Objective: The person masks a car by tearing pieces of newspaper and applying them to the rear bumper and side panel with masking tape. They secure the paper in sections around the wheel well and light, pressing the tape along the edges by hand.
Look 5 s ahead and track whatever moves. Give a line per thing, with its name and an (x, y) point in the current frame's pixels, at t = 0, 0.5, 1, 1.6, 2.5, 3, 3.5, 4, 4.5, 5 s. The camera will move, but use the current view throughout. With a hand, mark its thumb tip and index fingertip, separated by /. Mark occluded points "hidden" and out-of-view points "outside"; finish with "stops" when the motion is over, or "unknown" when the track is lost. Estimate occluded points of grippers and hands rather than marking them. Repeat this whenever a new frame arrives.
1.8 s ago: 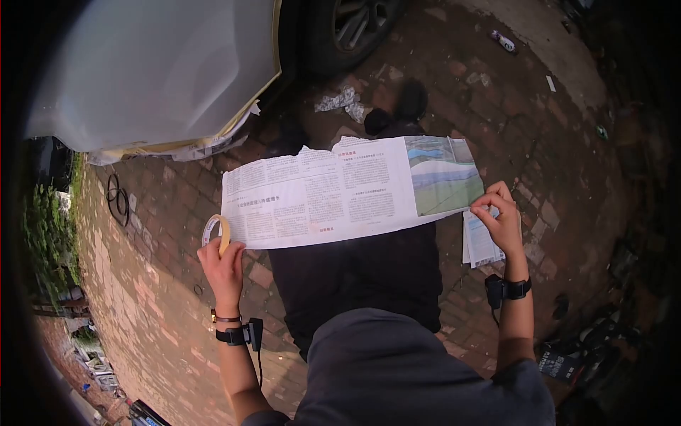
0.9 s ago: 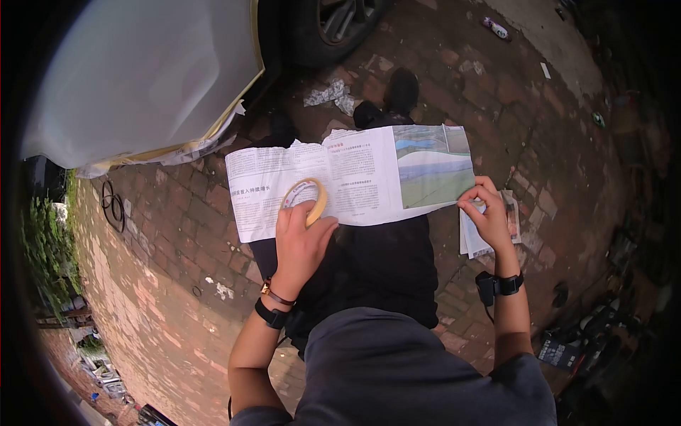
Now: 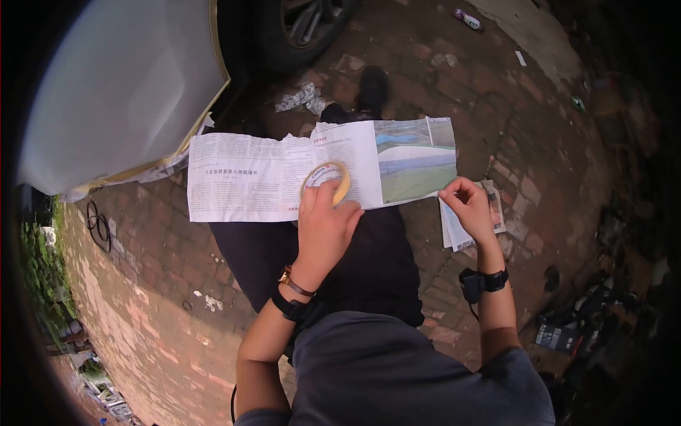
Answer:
long torn newspaper strip: (325, 170) (323, 170) (333, 166) (326, 168) (314, 167) (375, 173) (400, 171) (395, 171) (405, 156) (426, 151)
large yellow masking tape roll: (326, 184) (328, 183) (330, 180) (329, 179) (328, 178) (339, 184) (327, 197) (318, 194) (298, 178) (283, 166)
left hand: (359, 215)/(354, 206) (357, 209)/(358, 203) (373, 206)/(366, 203) (373, 206)/(363, 203) (374, 207)/(363, 201) (364, 221)/(371, 207) (354, 227)/(359, 215) (346, 221)/(347, 212) (331, 207)/(329, 191) (311, 191)/(313, 180)
right hand: (441, 194)/(447, 196) (407, 208)/(411, 196) (381, 204)/(384, 205) (462, 175)/(462, 177) (423, 190)/(416, 193) (473, 182)/(470, 188) (476, 188)/(471, 185) (441, 200)/(458, 185) (450, 201)/(455, 198) (488, 194)/(494, 191)

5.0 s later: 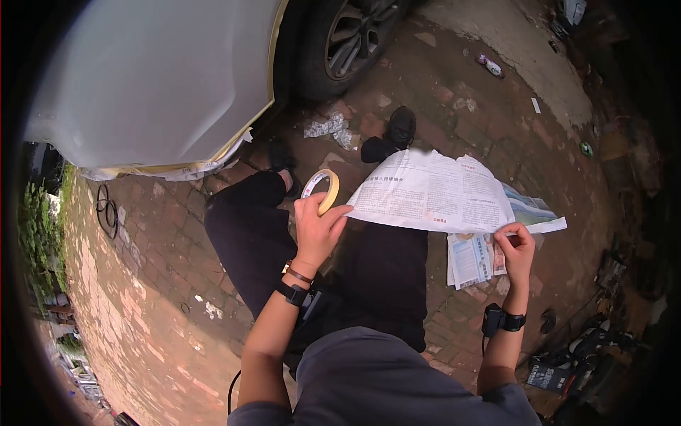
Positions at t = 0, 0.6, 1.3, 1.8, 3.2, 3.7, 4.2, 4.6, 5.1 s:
long torn newspaper strip: (447, 194) hidden (50, 236) hidden outside outside outside stops
large yellow masking tape roll: (320, 192) hidden hidden (124, 299) (104, 48) (92, 66) (100, 55) (99, 61) (105, 36)

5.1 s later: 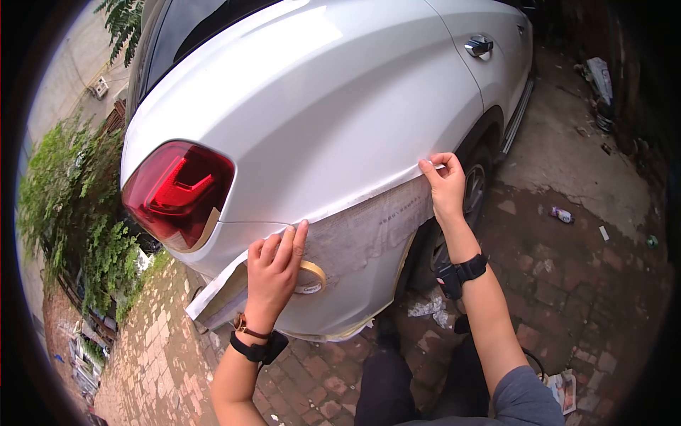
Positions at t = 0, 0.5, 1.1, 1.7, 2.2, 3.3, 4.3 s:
long torn newspaper strip: (328, 243) (328, 242) (340, 236) (350, 238) (356, 236) (365, 231) (292, 266)
large yellow masking tape roll: (306, 278) (312, 273) (332, 264) (329, 264) (337, 262) (341, 261) (258, 313)
left hand: (291, 252)/(304, 224) (296, 253)/(309, 221) (308, 240)/(321, 209) (328, 234)/(347, 207) (340, 230)/(364, 203) (342, 227)/(363, 203) (242, 302)/(238, 275)
right hand: (419, 162)/(431, 163) (423, 155)/(441, 152) (439, 159)/(448, 154) (386, 179)/(430, 159) (440, 153)/(434, 159) (455, 169)/(480, 155) (293, 274)/(280, 231)

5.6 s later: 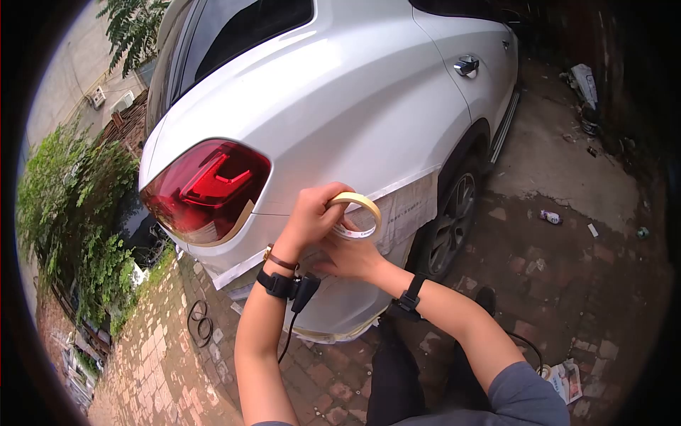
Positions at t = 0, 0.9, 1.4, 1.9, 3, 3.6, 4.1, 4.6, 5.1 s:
long torn newspaper strip: (356, 232) (326, 254) stops
large yellow masking tape roll: (354, 216) (354, 185) (354, 183) (356, 184) (359, 197) (354, 202) (348, 201) (230, 251) (225, 254)
left hand: (339, 201)/(352, 195) (363, 212)/(349, 201) (366, 213)/(358, 201) (367, 214)/(358, 202) (369, 218)/(352, 223) (364, 219)/(350, 229) (357, 220)/(338, 228) (254, 262)/(239, 283) (251, 257)/(242, 279)
right hand: (318, 266)/(311, 233) (384, 173)/(377, 154) (386, 176)/(384, 168) (389, 205)/(392, 196) (431, 161)/(437, 165) (412, 185)/(428, 161) (355, 222)/(381, 185) unknown

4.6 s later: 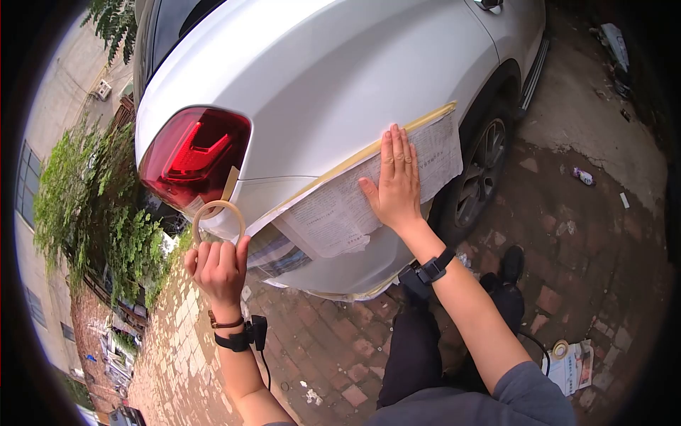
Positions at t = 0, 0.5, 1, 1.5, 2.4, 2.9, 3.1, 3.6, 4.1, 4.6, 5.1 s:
long torn newspaper strip: (346, 211) (346, 211) (346, 211) (346, 211) (346, 211) (346, 211) (346, 211) (346, 211) (346, 211) (346, 211) (361, 192)
large yellow masking tape roll: (219, 226) (214, 230) (170, 291) (181, 281) (184, 275) (194, 256) (195, 254) (196, 255) (221, 288) (245, 305) (259, 308)
left hand: (246, 235)/(231, 260) (243, 229)/(234, 255) (191, 296)/(184, 320) (195, 268)/(195, 293) (198, 267)/(199, 283) (207, 247)/(209, 259) (207, 244)/(209, 257) (206, 246)/(210, 260) (224, 288)/(234, 295) (227, 292)/(233, 282) (243, 293)/(251, 286)

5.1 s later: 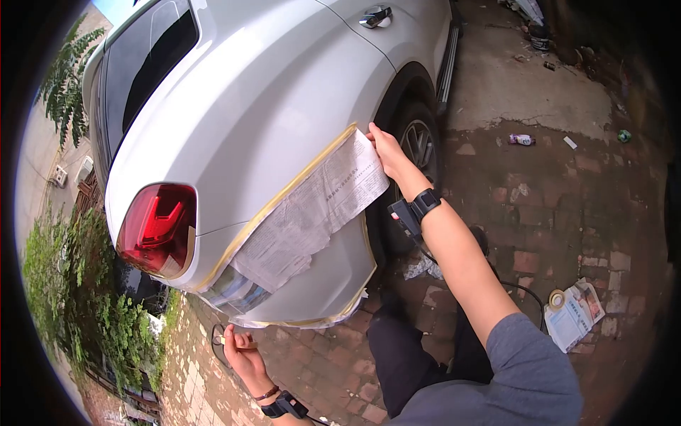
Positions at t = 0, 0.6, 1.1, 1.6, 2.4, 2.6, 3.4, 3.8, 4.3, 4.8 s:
long torn newspaper strip: (298, 224) (295, 230) (301, 280) (335, 322) (441, 285) (443, 268) (397, 250) (390, 252) stops
large yellow masking tape roll: (243, 343) (245, 342) (194, 323) (180, 302) (341, 329) (373, 330) (370, 328) stops
left hand: (226, 333)/(231, 325) (230, 331)/(235, 326) (214, 307)/(194, 298) (200, 297)/(199, 295) (365, 325)/(361, 323) (393, 321)/(389, 322) (384, 316)/(383, 318) (382, 318)/(380, 319) (381, 317)/(380, 318) (380, 313)/(378, 314)
right hand: (369, 122)/(361, 138) (352, 121)/(352, 128) (454, 251)/(461, 238) outside/(442, 422) (493, 157)/(494, 154) (455, 175)/(460, 172) (368, 193)/(370, 190) (365, 194)/(369, 189) (362, 193)/(368, 186) (361, 202)/(371, 192)

